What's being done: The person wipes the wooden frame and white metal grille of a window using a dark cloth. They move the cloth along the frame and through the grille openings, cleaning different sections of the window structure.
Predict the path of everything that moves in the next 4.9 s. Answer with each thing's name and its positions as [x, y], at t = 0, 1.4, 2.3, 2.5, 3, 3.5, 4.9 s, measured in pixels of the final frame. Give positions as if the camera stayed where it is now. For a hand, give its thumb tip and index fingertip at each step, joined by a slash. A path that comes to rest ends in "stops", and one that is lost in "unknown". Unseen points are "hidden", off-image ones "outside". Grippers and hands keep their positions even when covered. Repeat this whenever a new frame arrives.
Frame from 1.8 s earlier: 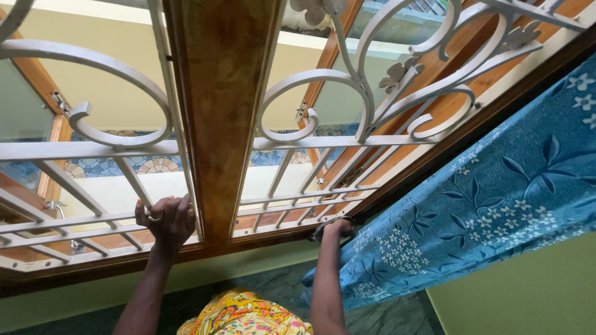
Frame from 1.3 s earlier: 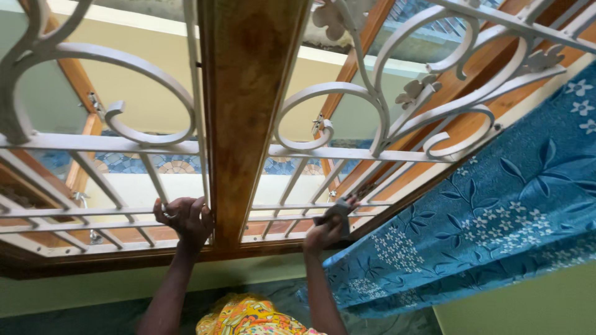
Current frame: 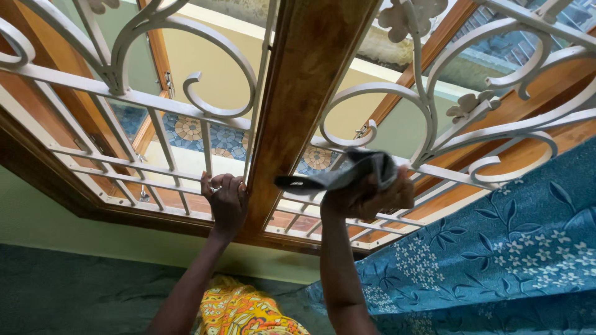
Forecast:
dark grey cloth: [349, 173] [344, 111] [455, 99] [417, 90] [421, 82] [421, 81] [352, 96]
left hand: [242, 185]/[241, 182] [270, 108]/[206, 55] [273, 105]/[258, 78] [273, 109]/[258, 80] [270, 109]/[255, 78] [269, 111]/[252, 80] [275, 105]/[257, 80]
right hand: [368, 178]/[393, 169] [350, 99]/[356, 73] [424, 98]/[469, 70] [412, 105]/[456, 77] [455, 53]/[466, 36] [493, 26]/[493, 25] [347, 94]/[342, 67]

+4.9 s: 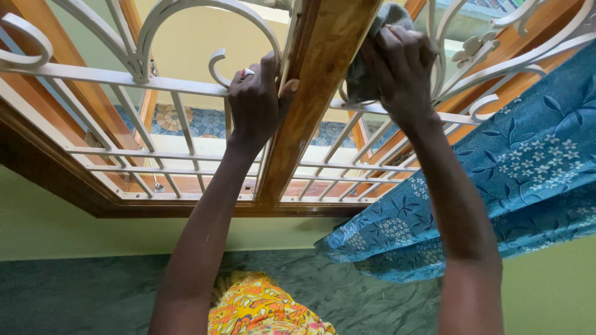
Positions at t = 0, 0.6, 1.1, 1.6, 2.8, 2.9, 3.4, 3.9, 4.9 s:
dark grey cloth: [371, 58] [328, 29] [344, 19] [326, 42] [271, 45] [270, 50] [289, 127] [286, 131] outside
left hand: [298, 75]/[276, 54] [293, 82]/[275, 72] [291, 82]/[274, 62] [365, 162]/[377, 154] [373, 31]/outside [370, 47]/outside [308, 161]/[299, 131] [305, 164]/[295, 132] [385, 30]/outside
right hand: [364, 58]/[361, 32] [299, 51]/[317, 22] [309, 47]/[326, 23] [340, 49]/[351, 18] [337, 26]/outside [332, 43]/[338, 7] [292, 150]/[312, 123] [291, 151]/[307, 126] [348, 49]/outside

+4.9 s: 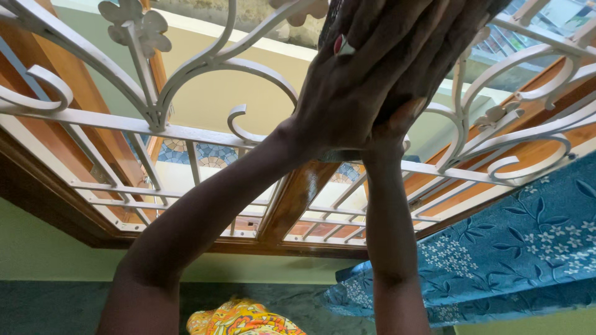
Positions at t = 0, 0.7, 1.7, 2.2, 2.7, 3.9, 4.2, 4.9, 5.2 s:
dark grey cloth: [335, 28] [299, 189] [293, 190] [293, 189] [300, 178] [292, 194] [299, 188] [300, 189] [295, 192]
left hand: [412, 88]/[426, 23] [314, 221]/[304, 192] [336, 207]/[290, 163] [319, 193]/[282, 156] [310, 177]/[302, 151] [306, 215]/[269, 182] [319, 198]/[270, 159] [298, 190]/[271, 159] [291, 193]/[271, 159]
right hand: [370, 98]/[412, 53] [302, 197]/[333, 183] [299, 188]/[325, 172] [324, 186]/[329, 170] [333, 185]/[333, 163] [296, 203]/[320, 188] [310, 189]/[331, 173] [297, 205]/[324, 183] [271, 209]/[291, 197]

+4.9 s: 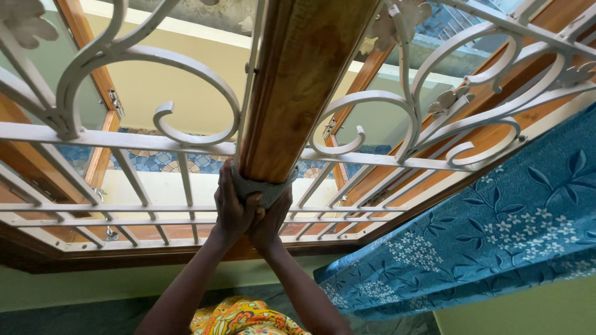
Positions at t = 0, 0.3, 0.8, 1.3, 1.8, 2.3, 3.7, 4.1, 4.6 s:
dark grey cloth: [262, 190] [258, 193] [266, 199] [360, 204] [430, 169] [409, 180] [379, 176] [379, 164] [360, 197]
left hand: [260, 191]/[227, 161] [253, 195]/[227, 160] [237, 191]/[234, 166] [255, 197]/[240, 165] [256, 201]/[240, 170] [245, 197]/[232, 176] stops
right hand: [259, 207]/[286, 182] [235, 214]/[256, 199] [265, 211]/[283, 199] [370, 206]/[377, 197] [429, 166]/[434, 159] [418, 174]/[417, 173] [387, 171]/[388, 165] [394, 162]/[400, 154] [363, 201]/[368, 193]

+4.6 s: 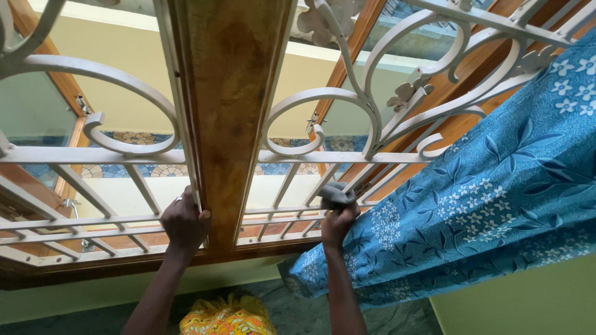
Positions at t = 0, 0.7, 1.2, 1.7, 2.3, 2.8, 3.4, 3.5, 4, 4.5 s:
dark grey cloth: [337, 196] [324, 176] [305, 199] [279, 182] [287, 186] [278, 186] [272, 204] [283, 206] hidden hidden
left hand: [209, 208]/[195, 184] [210, 208]/[200, 183] [211, 209]/[201, 183] [211, 208]/[200, 179] [207, 211]/[197, 185] [206, 211]/[196, 183] [268, 236]/[256, 213] [290, 230]/[268, 202] [291, 197]/[280, 195] [293, 197]/[284, 196]
right hand: [340, 201]/[346, 192] [332, 172]/[339, 159] [315, 205]/[320, 192] [283, 186]/[294, 172] [297, 174]/[292, 162] [297, 171]/[288, 167] [279, 206]/[282, 199] [288, 213]/[289, 200] outside outside

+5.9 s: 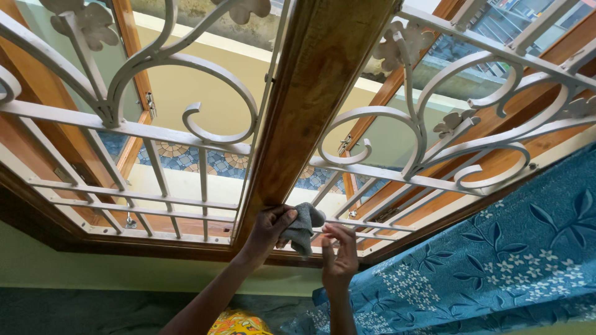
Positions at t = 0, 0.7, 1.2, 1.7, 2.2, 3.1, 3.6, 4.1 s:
dark grey cloth: [303, 226] [314, 253] [304, 239] [339, 151] [300, 185] [408, 244] [357, 217] [366, 196]
left hand: [294, 213]/[300, 218] [296, 222]/[288, 219] [331, 220]/[315, 220] [352, 185]/[353, 171] [372, 171]/[367, 127] [371, 168]/[374, 147] [366, 170]/[368, 150] [362, 166]/[362, 155]
right hand: [325, 238]/[329, 227] [347, 228]/[349, 222] [335, 241]/[345, 229] [322, 161]/[334, 163] [295, 197]/[305, 189] [396, 230]/[417, 225] [340, 200]/[359, 195] [369, 189]/[363, 181]

